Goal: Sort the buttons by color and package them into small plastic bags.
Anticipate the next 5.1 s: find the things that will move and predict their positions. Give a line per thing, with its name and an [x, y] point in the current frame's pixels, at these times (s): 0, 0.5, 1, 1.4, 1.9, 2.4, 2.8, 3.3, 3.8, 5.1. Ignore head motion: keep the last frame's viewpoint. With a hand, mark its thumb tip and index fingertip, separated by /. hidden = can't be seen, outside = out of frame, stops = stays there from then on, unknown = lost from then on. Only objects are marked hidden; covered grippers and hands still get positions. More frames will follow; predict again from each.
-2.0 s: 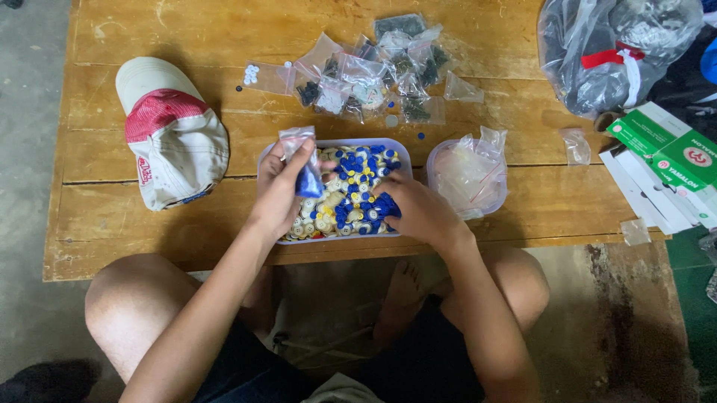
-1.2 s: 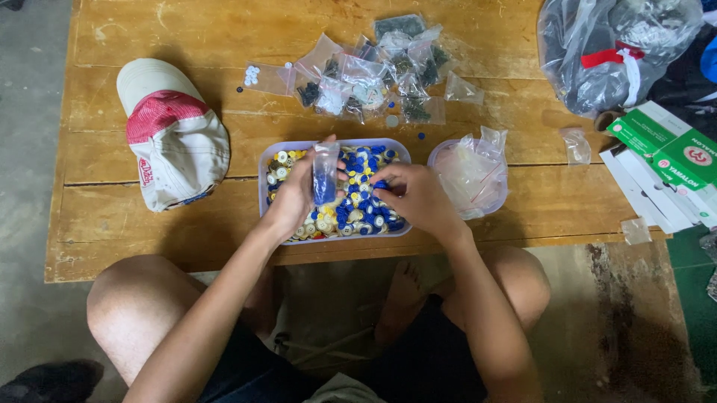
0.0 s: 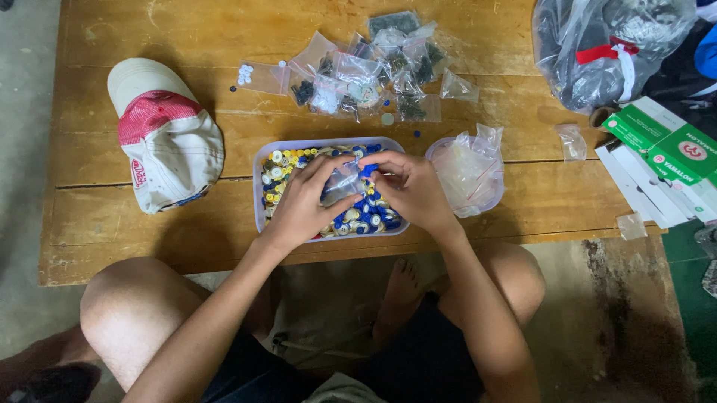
small clear zip bag of blue buttons: [342, 182] [340, 182] [337, 181] [336, 177] [293, 162] [302, 164] stops
left hand: [355, 197]/[355, 157] [353, 195]/[352, 158] [353, 192]/[351, 157] [353, 183]/[349, 153] [275, 135]/[306, 140] [305, 144]/[299, 141] [303, 145]/[295, 140] [313, 148]/[297, 139] [323, 153]/[304, 140] [324, 154]/[307, 140]
right hand: [374, 180]/[359, 162] [375, 173]/[357, 154] [364, 174]/[357, 159] [363, 165]/[359, 158] [369, 193]/[364, 178] [369, 215]/[367, 196] [365, 212]/[363, 198] [369, 197]/[367, 196] [361, 214]/[357, 203] [362, 199]/[363, 192]

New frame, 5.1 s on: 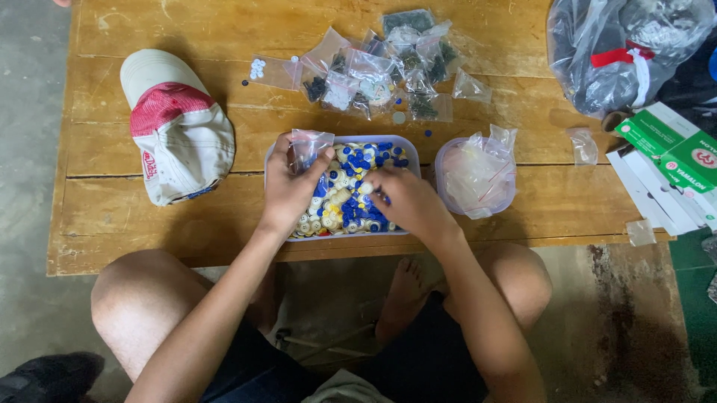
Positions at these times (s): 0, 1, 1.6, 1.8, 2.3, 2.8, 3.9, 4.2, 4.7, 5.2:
small clear zip bag of blue buttons: [311, 157] [313, 157] [314, 158] [315, 158] [342, 172] [346, 175] [345, 171] [343, 171] [347, 166] [300, 154]
bunch of blue buttons: hidden [353, 207] [346, 189] [352, 173] [369, 164] [360, 165] [362, 165] [362, 165] hidden hidden
left hand: [335, 150]/[317, 136] [329, 149]/[316, 137] [330, 151]/[318, 138] [332, 153]/[320, 141] [351, 185]/[344, 163] [353, 188]/[351, 162] [365, 181]/[360, 162] [362, 181]/[361, 162] [358, 173]/[361, 157] [302, 131]/[318, 144]
right hand: [370, 197]/[371, 189] [345, 211]/[344, 206] [345, 194]/[343, 184] [352, 182]/[351, 173] [369, 163]/[370, 153] [366, 166]/[354, 156] [365, 162]/[358, 145] [367, 160]/[352, 152] [365, 160]/[356, 149] [385, 223]/[384, 209]

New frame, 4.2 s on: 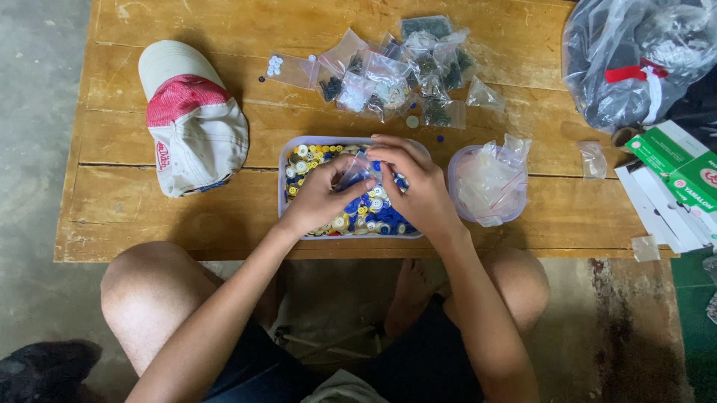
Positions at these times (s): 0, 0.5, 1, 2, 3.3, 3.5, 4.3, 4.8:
small clear zip bag of blue buttons: [355, 171] [359, 167] [313, 152] [349, 169] stops
bunch of blue buttons: hidden hidden [395, 214] [376, 180] [387, 157] [387, 157] [383, 151] [371, 159]
left hand: [374, 182]/[372, 163] [370, 174]/[373, 158] [317, 129]/[331, 143] [368, 175]/[364, 164] [366, 182]/[357, 151] [364, 190]/[358, 158] [369, 185]/[353, 157] [369, 183]/[351, 156]
right hand: [381, 162]/[367, 152] [379, 162]/[371, 150] [393, 225]/[393, 211] [371, 189]/[369, 171] [387, 160]/[387, 152] [382, 158]/[381, 149] [382, 157]/[378, 142] [372, 158]/[366, 145]

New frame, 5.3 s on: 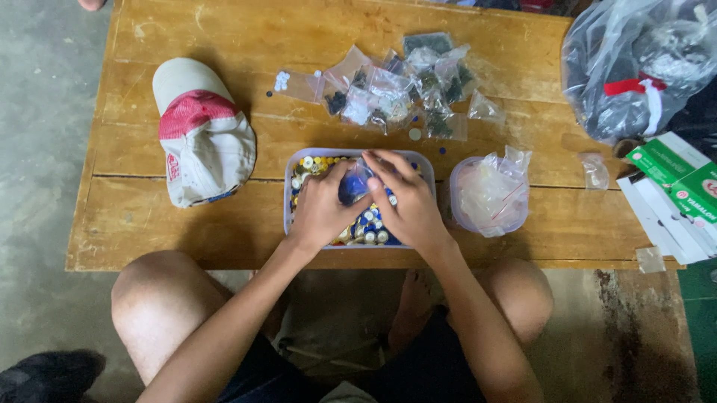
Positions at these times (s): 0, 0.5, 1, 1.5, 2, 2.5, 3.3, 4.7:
small clear zip bag of blue buttons: [356, 182] [377, 172] [330, 147] [331, 155] [320, 146] [330, 148] [331, 154] [367, 188]
left hand: [372, 195]/[357, 169] [380, 199]/[380, 188] [338, 160]/[346, 149] [319, 134]/[352, 140] [334, 143]/[351, 139] [355, 171]/[361, 142] [360, 178]/[359, 162] [362, 167]/[377, 197]
right hand: [374, 176]/[361, 152] [392, 162]/[388, 152] [379, 198]/[377, 175] [381, 198]/[376, 178] [383, 182]/[382, 176] [383, 181]/[384, 172] [380, 189]/[384, 183] [385, 172]/[383, 164]

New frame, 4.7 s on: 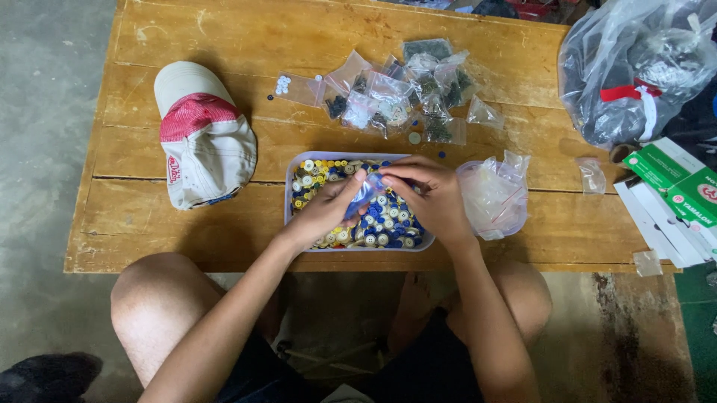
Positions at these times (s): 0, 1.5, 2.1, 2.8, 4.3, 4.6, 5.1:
small clear zip bag of blue buttons: [365, 193] [373, 173] [377, 164] [351, 157] [339, 157] stops
left hand: [361, 171]/[376, 201] [381, 201]/[379, 184] [381, 183]/[384, 172] [355, 167]/[356, 164] [350, 165]/[338, 156] stops
right hand: [383, 176]/[381, 168] [385, 171]/[392, 149] [384, 172]/[386, 166] [385, 175]/[383, 172] [373, 208]/[371, 195] stops

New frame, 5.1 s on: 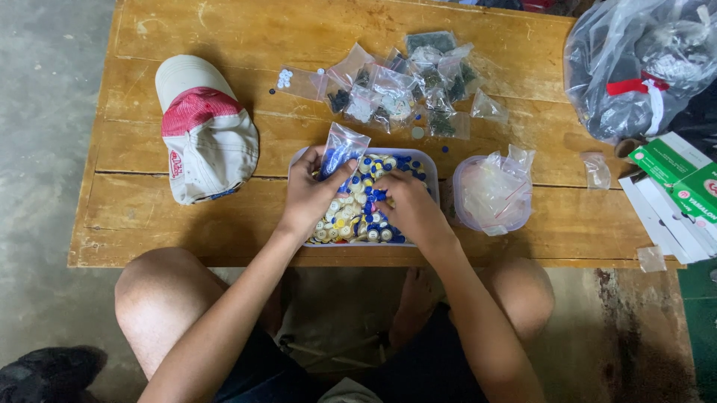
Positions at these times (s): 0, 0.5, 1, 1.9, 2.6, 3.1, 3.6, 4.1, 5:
small clear zip bag of blue buttons: [342, 153] [343, 156] [349, 165] [346, 164] [345, 165] [345, 166] [344, 166] [344, 167] [355, 179]
left hand: [355, 163]/[341, 152] [364, 165]/[341, 144] [367, 183]/[349, 171] [367, 179]/[341, 164] [366, 178]/[346, 164] [368, 176]/[347, 165] [361, 176]/[346, 169] [362, 178]/[347, 171] [363, 197]/[351, 169]
right hand: [378, 205]/[373, 190] [375, 197]/[372, 191] [379, 185]/[376, 176] [381, 174]/[378, 165] [415, 151]/[402, 151] [398, 161]/[388, 164] [377, 175]/[373, 169] [371, 179]/[370, 174] [382, 164]/[384, 162]

